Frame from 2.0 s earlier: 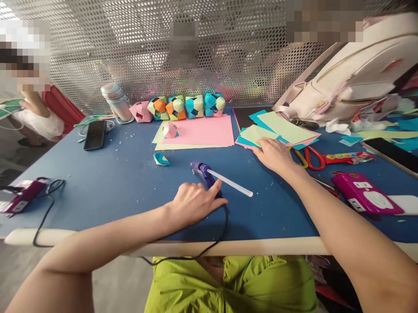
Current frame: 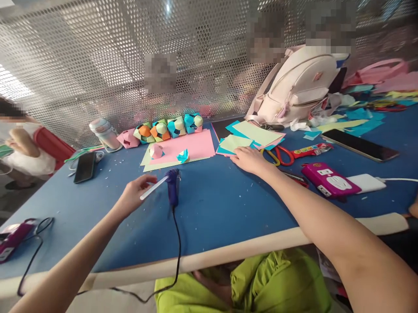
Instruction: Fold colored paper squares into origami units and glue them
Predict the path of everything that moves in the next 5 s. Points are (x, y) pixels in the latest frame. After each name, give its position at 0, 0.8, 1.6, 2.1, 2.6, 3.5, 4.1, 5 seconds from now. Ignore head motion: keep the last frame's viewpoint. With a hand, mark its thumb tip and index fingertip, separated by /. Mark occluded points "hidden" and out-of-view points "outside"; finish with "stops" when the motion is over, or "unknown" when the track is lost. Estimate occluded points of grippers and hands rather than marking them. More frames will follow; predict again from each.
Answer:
dark blue hot glue gun: (173, 181) (143, 176) (110, 170) stops
left hand: (156, 183)/(157, 181) (140, 186)/(138, 189) (116, 172)/(113, 180) (155, 168)/(152, 161) unknown
right hand: (233, 157)/(235, 157) (232, 157)/(235, 157) (232, 157)/(236, 159) (229, 158)/(233, 159) (233, 155)/(236, 155) (236, 153)/(237, 155) (233, 154)/(234, 156) (209, 177)/(210, 177)

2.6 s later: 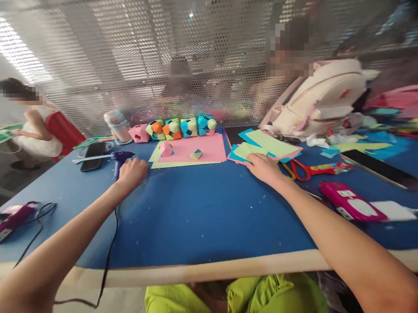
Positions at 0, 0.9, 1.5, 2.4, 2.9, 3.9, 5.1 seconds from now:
pink paper square: hidden hidden hidden (213, 168) (207, 193) (211, 199) (208, 207)
right hand: (246, 163)/(249, 164) (250, 161)/(250, 164) (246, 162)/(247, 164) (224, 183)/(223, 183) (213, 190)/(213, 176) (215, 191)/(222, 196) (219, 199)/(214, 201)

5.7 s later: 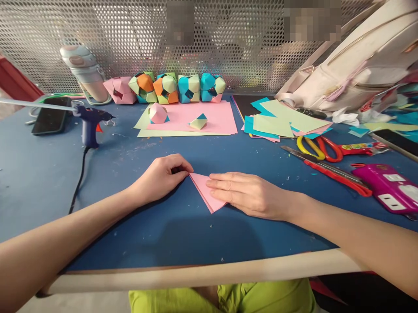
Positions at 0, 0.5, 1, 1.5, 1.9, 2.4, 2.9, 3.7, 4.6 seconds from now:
left hand: (188, 171)/(192, 175) (188, 172)/(193, 176) (188, 171)/(193, 176) (187, 168)/(192, 170) (210, 201)/(215, 199) (215, 213)/(204, 198) (214, 203)/(204, 189) (210, 199)/(201, 182) (209, 202)/(201, 180)

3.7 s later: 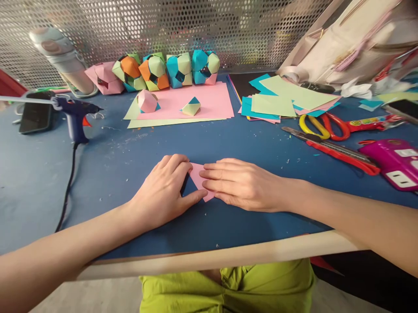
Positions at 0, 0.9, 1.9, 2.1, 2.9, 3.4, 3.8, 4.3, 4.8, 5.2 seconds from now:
pink paper square: (202, 178) (212, 179) (210, 178) (209, 177) (209, 154) (221, 163) (220, 161) (221, 167) (210, 176) (207, 177)
left hand: (204, 188)/(195, 171) (203, 191)/(194, 170) (206, 194)/(189, 187) (206, 191)/(188, 180) (191, 160)/(191, 164) (196, 163)/(189, 166) (196, 154)/(191, 154) (194, 157)/(193, 164) (185, 158)/(187, 163) (185, 156)/(188, 160)

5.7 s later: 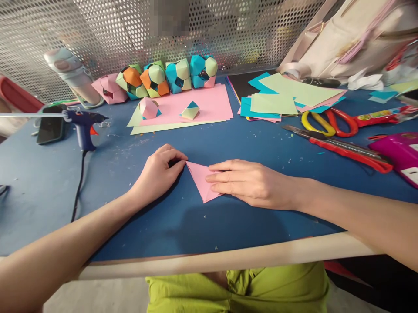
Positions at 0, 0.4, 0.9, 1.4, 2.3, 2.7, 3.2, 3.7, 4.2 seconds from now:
pink paper square: (205, 180) (205, 180) (205, 180) (205, 180) (212, 182) (208, 182) (212, 182) (214, 181) (200, 178)
left hand: (183, 160)/(187, 163) (181, 161)/(187, 161) (184, 193)/(202, 195) (186, 197)/(207, 200) (185, 206)/(201, 204) (190, 203)/(201, 205) (190, 202)/(199, 206) (197, 210)/(205, 209) (199, 216)/(203, 216)
right hand: (226, 189)/(212, 192) (225, 192)/(213, 193) (224, 192)/(213, 194) (224, 193)/(212, 194) (248, 188)/(222, 162) (222, 187)/(205, 179) (250, 195)/(248, 202) (238, 170)/(216, 160) (202, 186)/(186, 168)

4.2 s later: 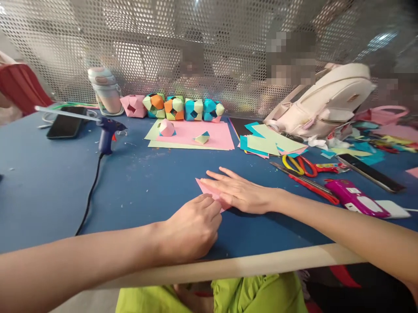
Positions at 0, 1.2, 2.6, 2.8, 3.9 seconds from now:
pink paper square: (214, 192) (223, 199) (209, 178) (210, 181) (216, 183)
left hand: (214, 225)/(214, 227) (207, 209)/(219, 209) (208, 177)/(201, 165) (206, 186)/(204, 168) (196, 184)/(201, 166)
right hand: (217, 199)/(200, 182) (239, 204)/(229, 184) (217, 183)/(215, 188) (212, 191)/(210, 187) (228, 168)/(231, 165)

